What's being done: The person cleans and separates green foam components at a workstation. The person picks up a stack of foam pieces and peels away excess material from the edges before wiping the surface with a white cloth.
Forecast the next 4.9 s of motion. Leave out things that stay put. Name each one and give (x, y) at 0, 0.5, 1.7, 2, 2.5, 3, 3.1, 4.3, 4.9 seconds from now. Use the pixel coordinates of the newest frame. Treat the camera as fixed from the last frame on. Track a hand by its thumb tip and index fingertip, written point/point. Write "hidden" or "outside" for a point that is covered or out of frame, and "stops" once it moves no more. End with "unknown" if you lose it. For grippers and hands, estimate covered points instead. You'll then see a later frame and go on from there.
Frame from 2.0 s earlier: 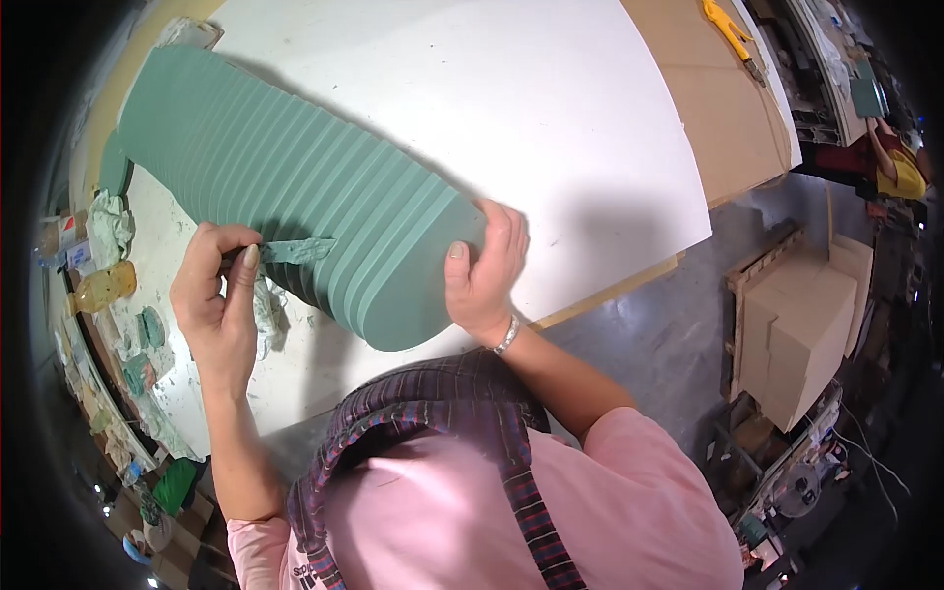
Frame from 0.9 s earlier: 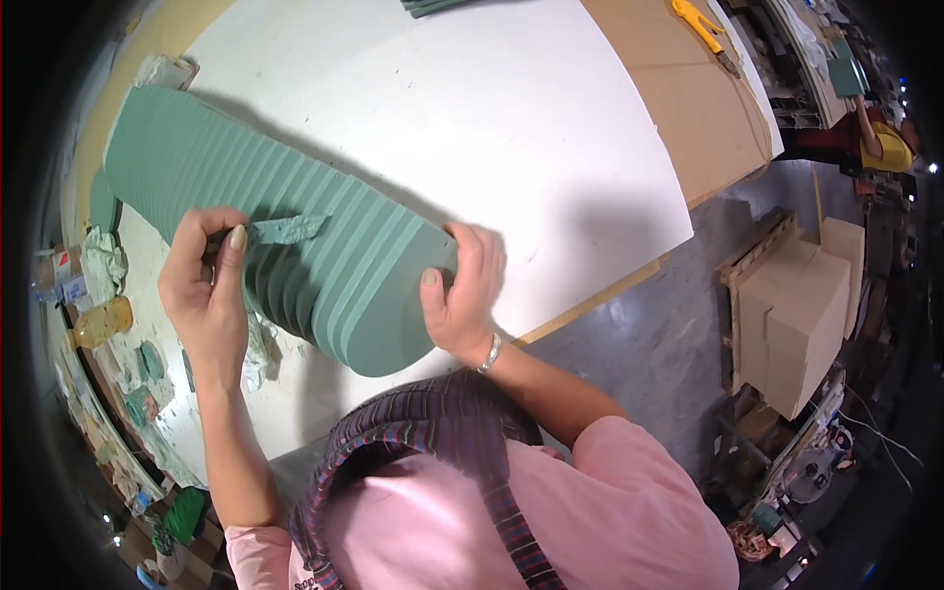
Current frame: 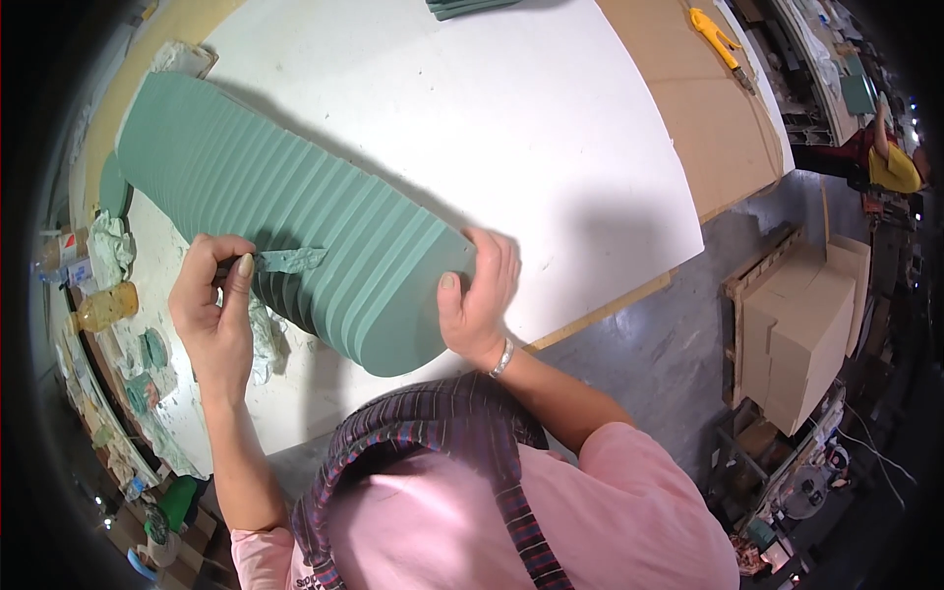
thin tool wrapped in green cloth: (283, 261) (295, 206) (320, 171) (285, 173) (279, 166) (285, 153) (286, 154) (254, 141) (255, 139)
left hand: (244, 257)/(242, 257) (254, 205)/(254, 204) (278, 168)/(280, 162) (244, 175)/(244, 173) (239, 168)/(242, 165) (244, 160)/(248, 155) (243, 160)/(246, 155) (214, 148)/(217, 144) (216, 149)/(217, 144)

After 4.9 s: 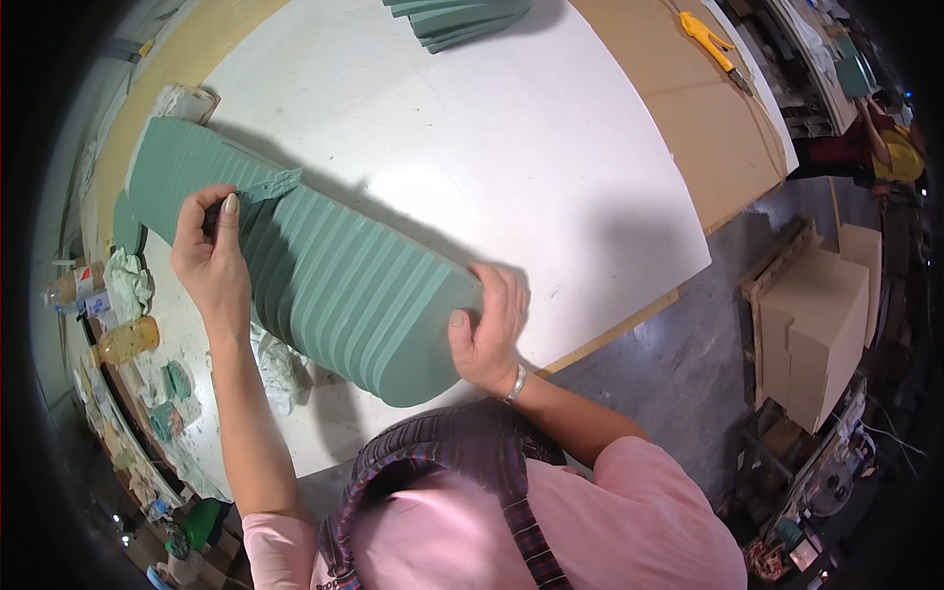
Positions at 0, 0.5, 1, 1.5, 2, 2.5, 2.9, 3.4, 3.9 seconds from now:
thin tool wrapped in green cloth: (264, 187) (275, 197) (205, 297) (237, 302) (231, 288) (228, 292) (255, 336) (303, 355) (299, 350)
left hand: (227, 199)/(228, 194) (237, 207)/(238, 200) (187, 316)/(188, 309) (206, 306)/(206, 309) (205, 294)/(204, 295) (200, 296)/(201, 300) (223, 338)/(225, 340) (269, 354)/(268, 358) (267, 352)/(265, 354)

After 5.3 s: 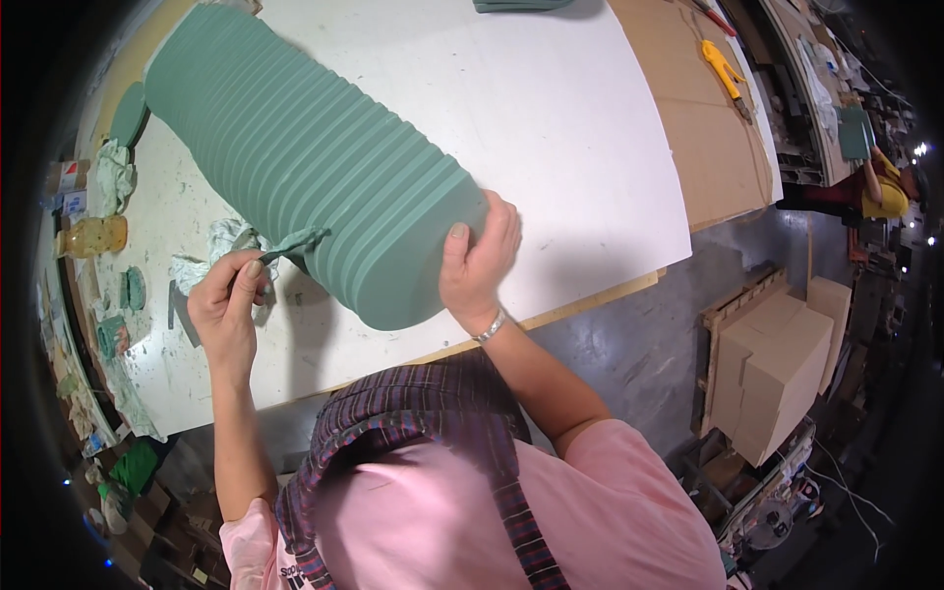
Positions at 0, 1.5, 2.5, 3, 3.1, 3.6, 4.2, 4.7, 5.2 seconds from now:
thin tool wrapped in green cloth: (291, 243) (291, 291) (287, 268) (267, 269) (267, 268) (266, 238) (264, 237) (271, 238) (282, 228)
left hand: (254, 260)/(264, 259) (270, 309)/(265, 305) (267, 291)/(264, 288) (251, 295)/(259, 300) (251, 294)/(258, 298) (244, 265)/(247, 269) (242, 262)/(247, 267) (246, 265)/(250, 265) (256, 250)/(258, 253)
right hand: (454, 223)/(486, 190) (457, 223)/(486, 190) (457, 222)/(484, 189) (450, 232)/(471, 185) (445, 237)/(465, 182) (439, 248)/(451, 183) stops

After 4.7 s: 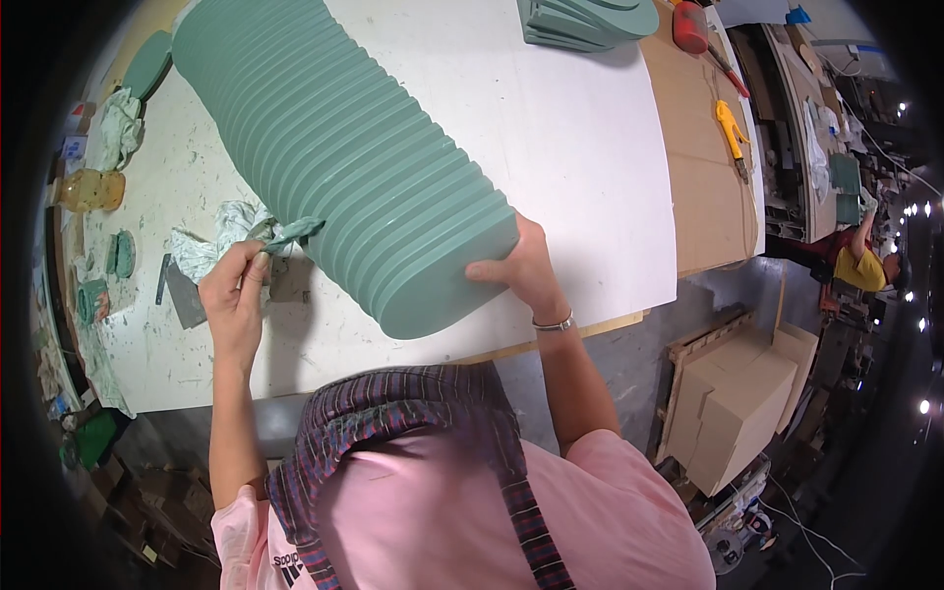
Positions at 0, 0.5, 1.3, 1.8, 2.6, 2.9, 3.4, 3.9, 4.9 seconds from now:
long stack of green foam pieces: (333, 158) (330, 155) (326, 153) (322, 151) (322, 152) (319, 147) (325, 145) (334, 136) (334, 137)
thin tool wrapped in green cloth: (291, 232) (307, 224) (346, 204) (322, 184) (365, 126) (341, 149) (209, 142) (218, 164) (249, 179)
left hand: (262, 255)/(265, 257) (277, 243)/(277, 246) (311, 218)/(305, 219) (289, 200)/(282, 208) (330, 139)/(323, 139) (303, 166)/(297, 168) (186, 164)/(187, 178) (192, 181)/(191, 195) (223, 193)/(220, 200)
right hand: (462, 274)/(478, 210) (460, 273)/(477, 210) (457, 274)/(475, 202) (457, 275)/(477, 205) (457, 277)/(472, 200) (460, 278)/(473, 201) (466, 278)/(480, 212) (479, 277)/(487, 219) (539, 229)/(567, 205)

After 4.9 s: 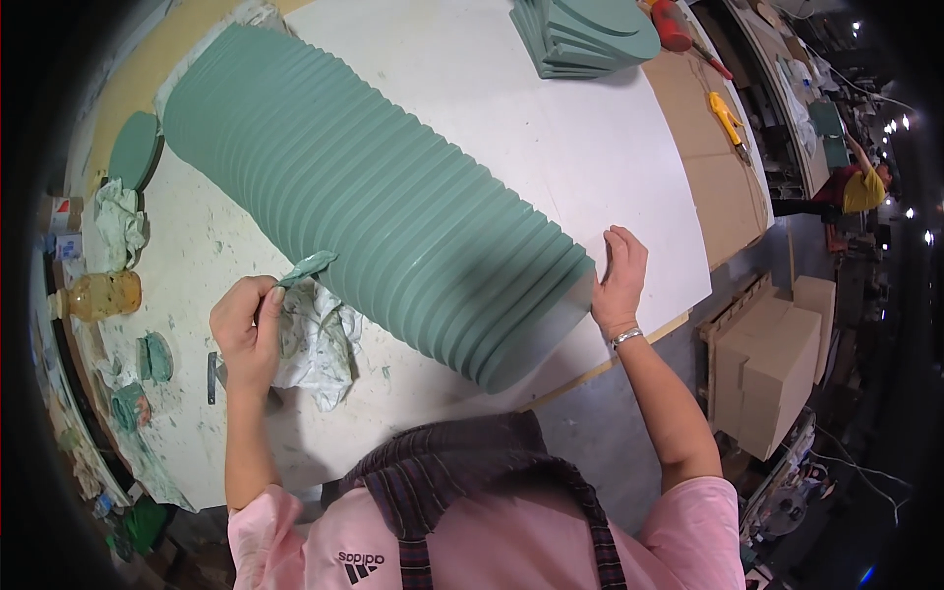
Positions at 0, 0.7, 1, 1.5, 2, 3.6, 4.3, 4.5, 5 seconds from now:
thin tool wrapped in green cloth: (302, 268) (340, 229) (338, 226) (308, 292) (300, 276) (281, 135) (293, 69) stops
left hand: (276, 289)/(274, 296) (307, 247)/(300, 254) (306, 240)/(297, 249) (277, 310)/(274, 318) (271, 300)/(269, 307) (246, 141)/(235, 156) (261, 74)/(250, 83) (269, 67)/(258, 75) (267, 68)/(258, 78)

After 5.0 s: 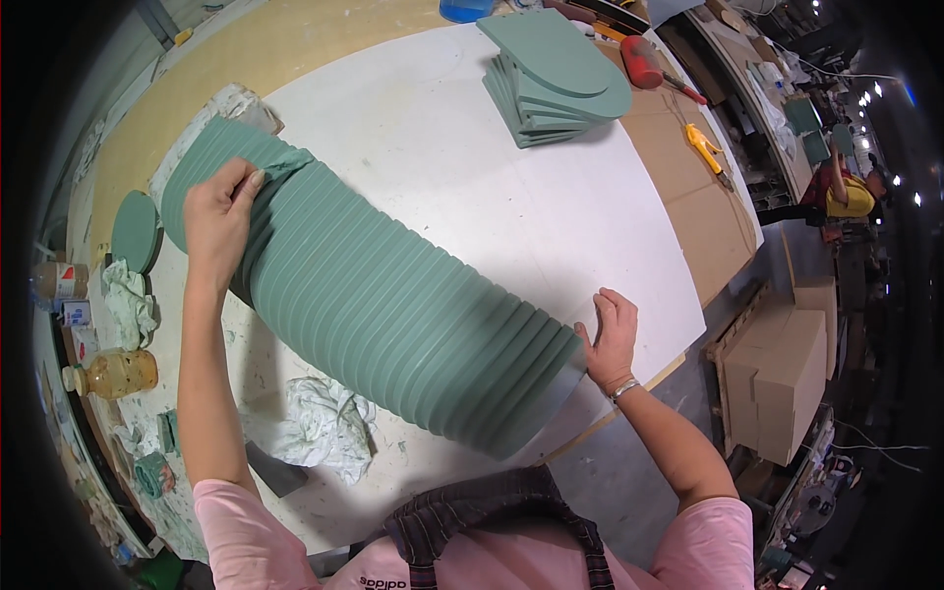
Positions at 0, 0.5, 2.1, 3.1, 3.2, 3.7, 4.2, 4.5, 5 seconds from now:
thin tool wrapped in green cloth: (285, 164) (287, 169) (273, 165) (278, 160) (273, 159) (269, 163) (263, 177) (251, 187) (251, 185)
left hand: (258, 170)/(250, 180) (256, 179)/(247, 189) (241, 163)/(250, 148) (246, 154)/(252, 143) (244, 154)/(250, 143) (233, 164)/(243, 148) (229, 173)/(235, 161) (218, 185)/(225, 174) (220, 184)/(225, 175)

